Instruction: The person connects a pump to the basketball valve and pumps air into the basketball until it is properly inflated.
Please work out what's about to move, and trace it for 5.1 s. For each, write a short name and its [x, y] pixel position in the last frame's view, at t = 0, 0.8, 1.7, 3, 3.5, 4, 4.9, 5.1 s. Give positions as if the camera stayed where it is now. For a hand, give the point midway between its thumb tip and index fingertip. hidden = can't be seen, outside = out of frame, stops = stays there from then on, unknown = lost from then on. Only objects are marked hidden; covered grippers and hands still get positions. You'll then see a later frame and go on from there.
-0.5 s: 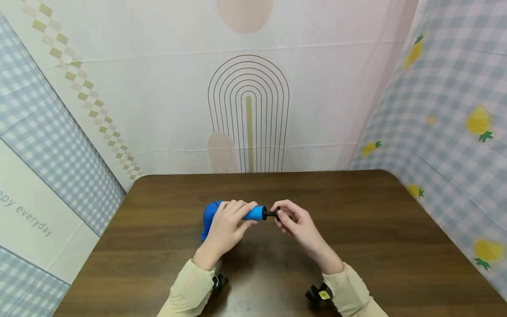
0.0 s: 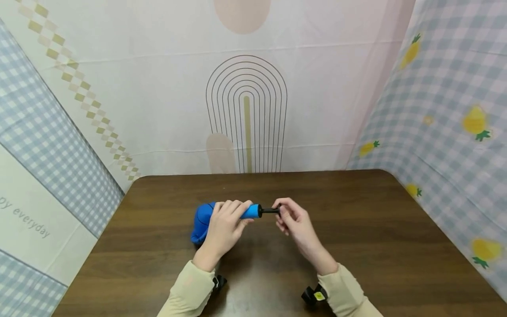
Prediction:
right hand: [279, 206] [281, 207] [280, 206] [298, 198] [278, 210] [291, 204] [288, 207] [277, 214]

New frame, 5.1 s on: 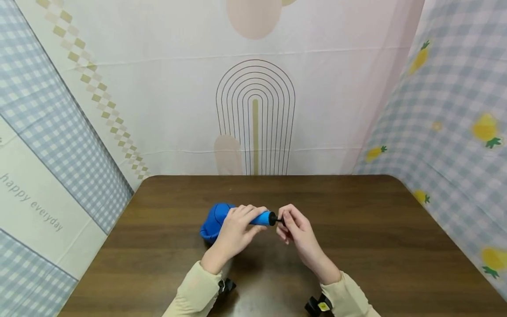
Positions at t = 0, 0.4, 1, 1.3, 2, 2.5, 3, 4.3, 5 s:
blue and black hand pump: [264, 218] [247, 207] [263, 215] [252, 209] [261, 215] [255, 210] [258, 210] [259, 212] [243, 207]
small blue basketball: [216, 223] [205, 217] [215, 221] [208, 219] [214, 218] [212, 219] [214, 218] [213, 221] [204, 216]
left hand: [268, 218] [253, 208] [268, 215] [259, 208] [265, 214] [262, 208] [263, 209] [266, 211] [253, 207]
right hand: [284, 214] [295, 206] [281, 214] [297, 207] [280, 216] [292, 212] [290, 210] [300, 205] [297, 211]

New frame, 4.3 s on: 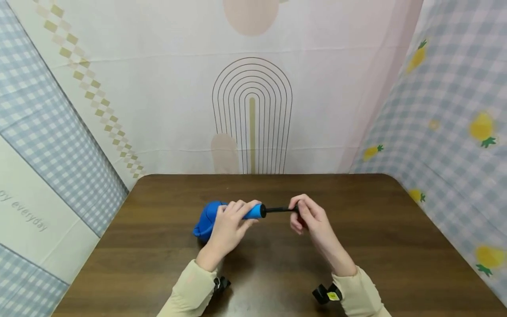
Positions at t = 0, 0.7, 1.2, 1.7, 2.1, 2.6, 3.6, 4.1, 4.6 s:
blue and black hand pump: [255, 211] [239, 206] [262, 217] [241, 208] [259, 217] [238, 207] [246, 209] [259, 217] [256, 215]
small blue basketball: [208, 221] [200, 215] [212, 221] [202, 214] [213, 220] [200, 215] [203, 218] [210, 220] [210, 220]
left hand: [262, 211] [249, 206] [267, 217] [250, 208] [267, 218] [248, 207] [252, 210] [262, 217] [261, 215]
right hand: [296, 204] [293, 211] [276, 217] [284, 214] [274, 218] [286, 214] [291, 212] [280, 221] [287, 217]

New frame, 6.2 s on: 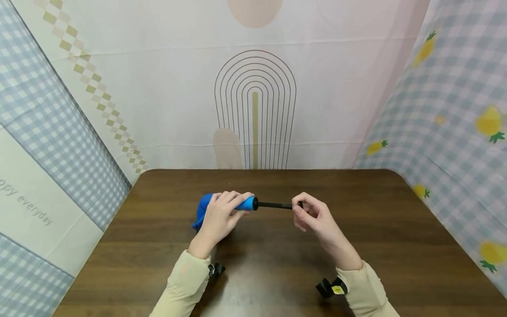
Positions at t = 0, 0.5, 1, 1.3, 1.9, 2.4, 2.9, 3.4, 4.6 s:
blue and black hand pump: [248, 203] [261, 211] [254, 204] [264, 211] [253, 204] [248, 200] [265, 211] [244, 199] [264, 210]
small blue basketball: [205, 212] [213, 214] [206, 213] [216, 217] [209, 214] [207, 212] [218, 218] [205, 212] [216, 218]
left hand: [255, 204] [265, 210] [259, 202] [268, 208] [259, 202] [256, 200] [268, 208] [250, 197] [267, 207]
right hand: [291, 210] [282, 215] [289, 209] [281, 213] [289, 207] [298, 205] [279, 214] [293, 208] [282, 209]

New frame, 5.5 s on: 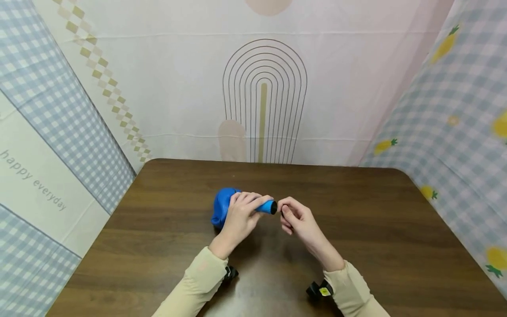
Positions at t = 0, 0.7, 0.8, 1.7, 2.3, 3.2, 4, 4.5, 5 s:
blue and black hand pump: [266, 206] [254, 197] [256, 198] [266, 203] [257, 196] [268, 203] [267, 203] [269, 205] [266, 201]
small blue basketball: [224, 208] [216, 205] [217, 206] [221, 208] [211, 204] [221, 206] [223, 209] [224, 210] [217, 209]
left hand: [272, 204] [261, 197] [263, 197] [272, 202] [265, 197] [273, 202] [272, 201] [274, 202] [271, 198]
right hand: [282, 208] [298, 199] [293, 201] [293, 205] [303, 202] [285, 206] [299, 206] [287, 208] [292, 203]

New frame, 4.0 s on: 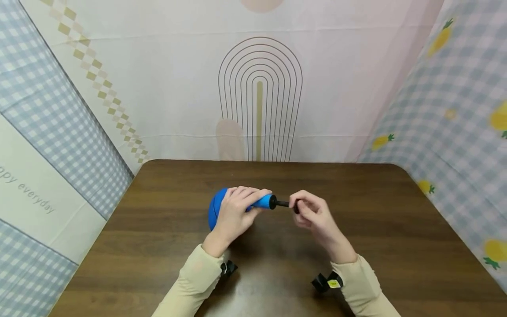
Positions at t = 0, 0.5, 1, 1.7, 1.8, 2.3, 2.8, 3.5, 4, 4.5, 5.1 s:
blue and black hand pump: [265, 202] [267, 203] [264, 199] [262, 201] [264, 203] [260, 197] [255, 194] [254, 193] [268, 203] [264, 199] [253, 193]
small blue basketball: [220, 209] [221, 210] [215, 208] [214, 211] [215, 210] [213, 212] [211, 210] [208, 209] [216, 210] [216, 210] [207, 208]
left hand: [270, 199] [271, 200] [268, 196] [266, 198] [268, 200] [265, 197] [264, 195] [261, 193] [272, 201] [270, 199] [259, 193]
right hand: [297, 204] [284, 206] [289, 201] [287, 202] [281, 203] [296, 196] [307, 191] [308, 190] [288, 200] [298, 194] [307, 187]

